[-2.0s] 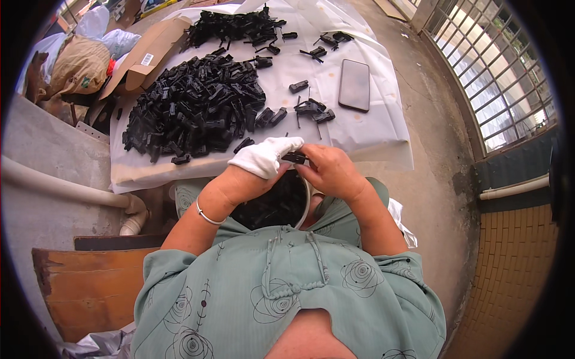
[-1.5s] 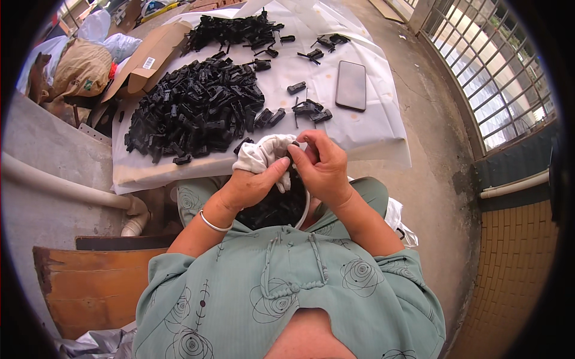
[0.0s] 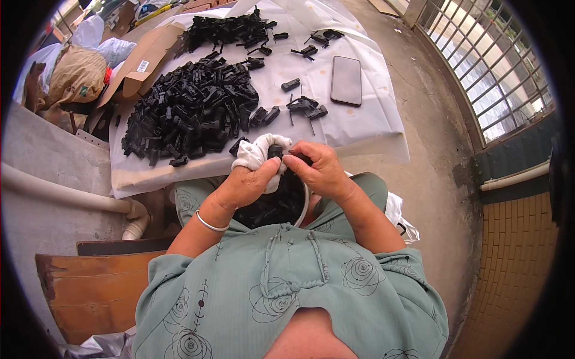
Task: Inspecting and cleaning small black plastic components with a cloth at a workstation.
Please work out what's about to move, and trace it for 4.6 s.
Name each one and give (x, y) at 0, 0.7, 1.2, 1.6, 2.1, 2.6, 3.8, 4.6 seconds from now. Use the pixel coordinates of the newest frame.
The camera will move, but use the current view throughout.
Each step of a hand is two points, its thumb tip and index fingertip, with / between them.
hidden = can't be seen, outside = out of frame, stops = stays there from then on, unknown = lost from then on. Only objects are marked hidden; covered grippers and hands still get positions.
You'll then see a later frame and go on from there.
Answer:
black plastic component: (275, 153) (279, 149) (272, 91) stops
black plastic component: (316, 113) (316, 113) (314, 114) (283, 143) (284, 147) (279, 145) (274, 152) hidden
black plastic component: (298, 106) (298, 106) (298, 106) (298, 106) (298, 106) (298, 106) (298, 106) (273, 134)
left hand: (277, 163)/(287, 149) (280, 157)/(284, 144) (250, 116)/(249, 93) (272, 135)/(283, 138) (288, 161)/(290, 145) (283, 155)/(280, 138) (276, 159)/(282, 148) (261, 147)/(254, 128)
right hand: (285, 160)/(291, 158) (281, 154)/(286, 161) (323, 120)/(323, 108) (299, 147)/(292, 131) (289, 140)/(296, 146) (285, 148)/(286, 155) (280, 156)/(285, 163) (277, 144)/(285, 137)

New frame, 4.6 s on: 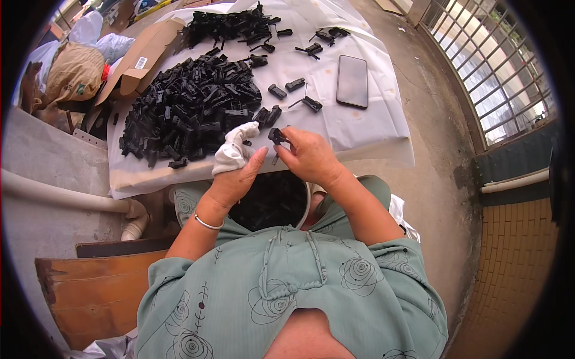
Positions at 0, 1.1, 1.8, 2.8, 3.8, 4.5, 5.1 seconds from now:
black plastic component: (278, 136) (288, 157) (282, 153) (281, 156) (274, 158) hidden hidden
black plastic component: (312, 103) (312, 103) (312, 103) (312, 103) (312, 103) (313, 104) (292, 146)
small thin trimming blade: hidden hidden hidden hidden (293, 155) (302, 148) (309, 142)
left hand: (264, 149)/(257, 129) (286, 162)/(289, 146) (281, 161)/(282, 143) (279, 163)/(281, 146) (279, 165)/(286, 153) (255, 119)/(256, 82) (292, 158)/(296, 139)
right hand: (281, 146)/(289, 139) (282, 173)/(294, 174) (286, 159)/(294, 165) (282, 154)/(278, 169) (288, 160)/(292, 157) (310, 120)/(317, 113) (303, 154)/(304, 137)

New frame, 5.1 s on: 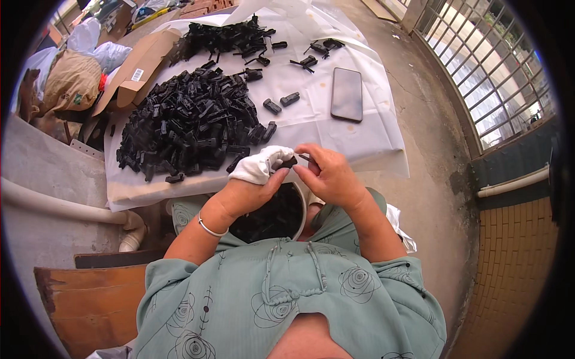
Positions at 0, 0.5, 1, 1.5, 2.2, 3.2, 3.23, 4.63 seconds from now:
black plastic component: (287, 162) (281, 165) (279, 172) (263, 156) (276, 165) (253, 168) (254, 168) hidden
small thin trimming blade: (305, 158) (298, 156) (294, 164) (290, 172) hidden (305, 125) (304, 123) (298, 125)
left hand: (288, 173)/(292, 154) (281, 172)/(283, 156) (281, 174)/(282, 159) (268, 161)/(273, 141) (280, 174)/(289, 159) (259, 176)/(267, 159) (261, 177)/(269, 162) (222, 55)/(214, 45)
right hand: (299, 169)/(299, 152) (289, 157)/(295, 160) (284, 170)/(289, 177) (291, 176)/(291, 169) (285, 168)/(291, 175) (301, 127)/(304, 114) (301, 124)/(303, 110) (296, 129)/(296, 122)

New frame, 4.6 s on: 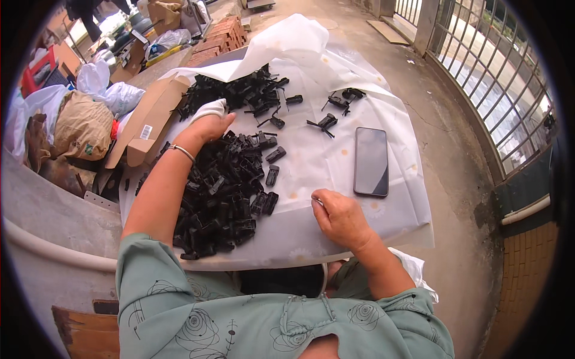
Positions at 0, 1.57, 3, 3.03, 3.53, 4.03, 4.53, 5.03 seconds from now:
bunch of black plastic components: (244, 92) (329, 180) (313, 218) stops
black plastic component: hidden hidden (269, 254) (270, 252) (281, 242) (285, 245) (279, 249) (278, 252)
small thin trimming blade: (317, 200) (335, 197) (299, 249) (297, 247) (292, 241) (296, 246) (300, 250) (296, 228)
left hand: (232, 113)/(223, 100) (297, 217)/(308, 210) (262, 257)/(266, 242) (265, 254)/(268, 240) (287, 252)/(286, 236) (290, 252)/(286, 236) (278, 255)/(281, 231) (281, 258)/(285, 241)
right hand: (315, 205)/(315, 198) (330, 204)/(333, 193) (288, 254)/(288, 244) (287, 255)/(289, 242) (294, 246)/(301, 243) (289, 245)/(298, 249) (293, 257)/(294, 251) (288, 255)/(295, 257)

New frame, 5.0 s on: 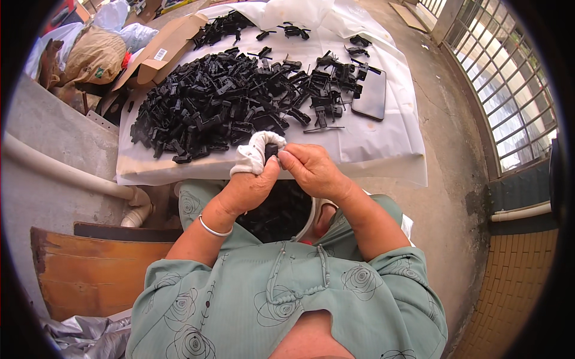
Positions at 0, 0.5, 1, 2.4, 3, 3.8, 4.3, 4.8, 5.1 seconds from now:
black plastic component: hidden (274, 136) (285, 133) (278, 137) (272, 144) hidden hidden hidden hidden
black plastic component: hidden hidden hidden hidden hidden (275, 133) (275, 133) (278, 145) (277, 143)
small thin trimming blade: (292, 135) (290, 117) hidden hidden (292, 138) (283, 141) (278, 143) hidden hidden
left hand: (274, 158)/(280, 143) (233, 99)/(228, 67) (277, 140)/(287, 122) (280, 144)/(279, 125) (274, 151)/(282, 136) (225, 101)/(219, 79) (240, 124)/(242, 121) (275, 153)/(277, 140) (279, 155)/(284, 136)
right hand: (282, 154)/(288, 161) (281, 129)/(295, 126) (290, 141)/(293, 126) (281, 139)/(285, 148) (281, 146)/(285, 146) (274, 154)/(285, 151) (284, 152)/(289, 150) (279, 153)/(288, 152) (284, 142)/(292, 148)

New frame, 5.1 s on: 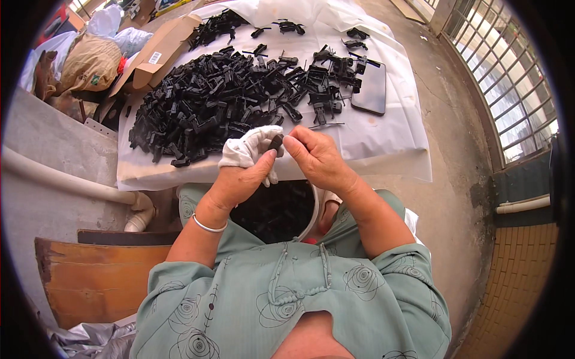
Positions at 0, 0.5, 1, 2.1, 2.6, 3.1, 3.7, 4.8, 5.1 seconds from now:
black plastic component: (275, 144) (271, 146) (250, 138) (271, 148) (275, 151) hidden hidden hidden hidden
black plastic component: (320, 114) (320, 114) (320, 114) (320, 114) (320, 114) (320, 114) (282, 140) (280, 148) (258, 132)
small thin trimming blade: hidden hidden (275, 152) hidden hidden (317, 124) hidden hidden (284, 152)
left hand: (277, 155)/(282, 136) (276, 153)/(275, 133) (255, 141)/(256, 119) (273, 158)/(281, 143) (276, 160)/(283, 146) (226, 114)/(223, 98) (278, 144)/(283, 126) (284, 156)/(282, 134) (261, 135)/(263, 120)
right hand: (282, 142)/(291, 148) (277, 144)/(282, 154) (284, 154)/(284, 150) (277, 150)/(285, 159) (280, 156)/(289, 162) (322, 128)/(324, 125) (286, 163)/(297, 153) (283, 147)/(285, 160) (285, 159)/(285, 153)

